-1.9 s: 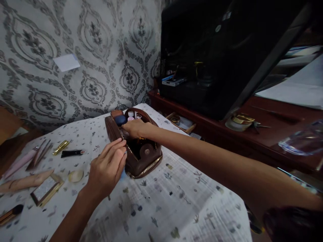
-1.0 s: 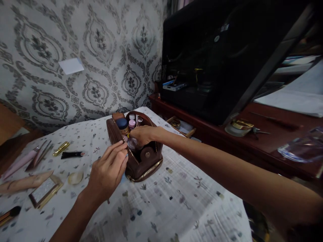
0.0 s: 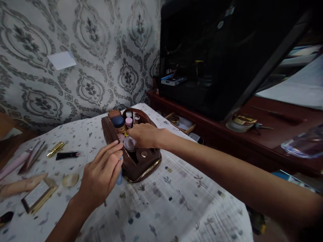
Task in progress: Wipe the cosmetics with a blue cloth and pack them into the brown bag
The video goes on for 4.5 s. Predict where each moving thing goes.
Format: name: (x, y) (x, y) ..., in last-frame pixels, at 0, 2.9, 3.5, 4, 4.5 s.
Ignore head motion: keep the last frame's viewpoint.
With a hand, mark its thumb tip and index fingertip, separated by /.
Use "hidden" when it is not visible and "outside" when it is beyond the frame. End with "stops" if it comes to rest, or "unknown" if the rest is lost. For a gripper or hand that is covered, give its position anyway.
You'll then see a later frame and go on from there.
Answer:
blue cloth: (120, 179) hidden hidden (119, 169) (99, 183)
left hand: (120, 159)/(125, 155) (117, 162)/(122, 154) (115, 164)/(122, 155) (115, 164)/(126, 150) (111, 165)/(116, 153)
right hand: (136, 142)/(131, 139) (145, 152)/(139, 155) (133, 144)/(128, 145) (130, 136)/(132, 143) (135, 167)/(131, 163)

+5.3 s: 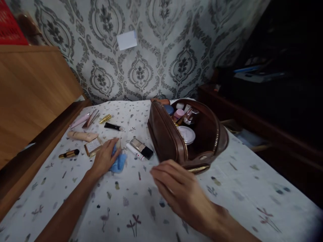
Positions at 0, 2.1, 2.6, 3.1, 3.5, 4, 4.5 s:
blue cloth: (119, 162) (148, 139) (158, 129) (153, 133) (150, 135) stops
round lilac powder jar: (186, 135) (189, 137) (188, 121) (181, 119) (176, 117) stops
pale yellow rounded container: hidden hidden hidden (201, 124) (198, 138) hidden hidden
left hand: (118, 147)/(118, 139) (183, 142)/(190, 131) (186, 127)/(190, 116) unknown

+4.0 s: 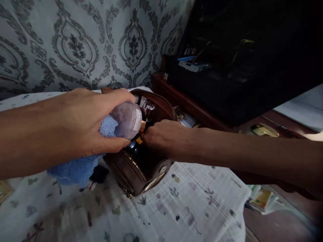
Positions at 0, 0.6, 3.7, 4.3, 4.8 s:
blue cloth: (78, 168) (76, 169) (76, 169) (77, 166) (95, 151)
round lilac powder jar: (126, 120) (126, 121) (128, 120) (132, 123) (153, 140)
brown leather makeup bag: (141, 151) (141, 151) (141, 151) (141, 151) (157, 149)
dark bottle with amber cap: (139, 140) (140, 139) hidden (140, 136) (151, 137)
left hand: (125, 135)/(129, 102) (124, 133)/(129, 103) (122, 137)/(125, 103) (123, 135)/(131, 107) (134, 148)/(139, 135)

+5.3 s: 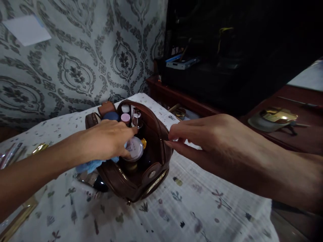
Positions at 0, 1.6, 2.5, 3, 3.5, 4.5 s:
blue cloth: (91, 165) (74, 160) (82, 158) (91, 166) (128, 146) (131, 145)
round lilac powder jar: (133, 149) (113, 132) (122, 137) (130, 148) (131, 146) (134, 145)
dark bottle with amber cap: (144, 143) (128, 136) (133, 142) hidden hidden hidden
left hand: (129, 153)/(132, 138) (108, 141)/(110, 130) (114, 147)/(123, 126) (122, 157)/(125, 144) (123, 152)/(123, 144) (130, 156)/(128, 137)
right hand: (169, 139)/(175, 148) (138, 147)/(135, 147) (141, 148)/(136, 149) (139, 140)/(138, 144) (143, 131)/(139, 134) (145, 137)/(145, 143)

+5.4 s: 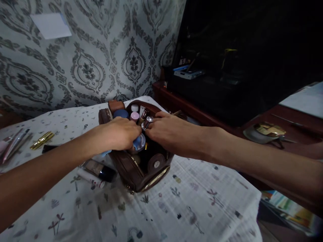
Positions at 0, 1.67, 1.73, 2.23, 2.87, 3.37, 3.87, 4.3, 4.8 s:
blue cloth: (106, 153) hidden (107, 222) (108, 221) (104, 212) (127, 191) (123, 196) (122, 198) (122, 193)

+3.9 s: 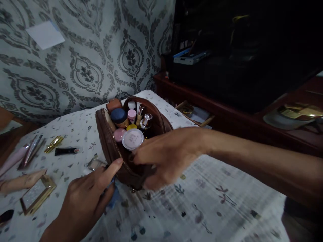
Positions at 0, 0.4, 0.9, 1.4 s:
blue cloth: (113, 197) (113, 199) (114, 194) (95, 202)
round lilac powder jar: (133, 139) (131, 145) (135, 146) (119, 150)
left hand: (112, 181)/(120, 157) (111, 182)/(121, 158) (112, 181)/(122, 158) (94, 182)/(97, 163)

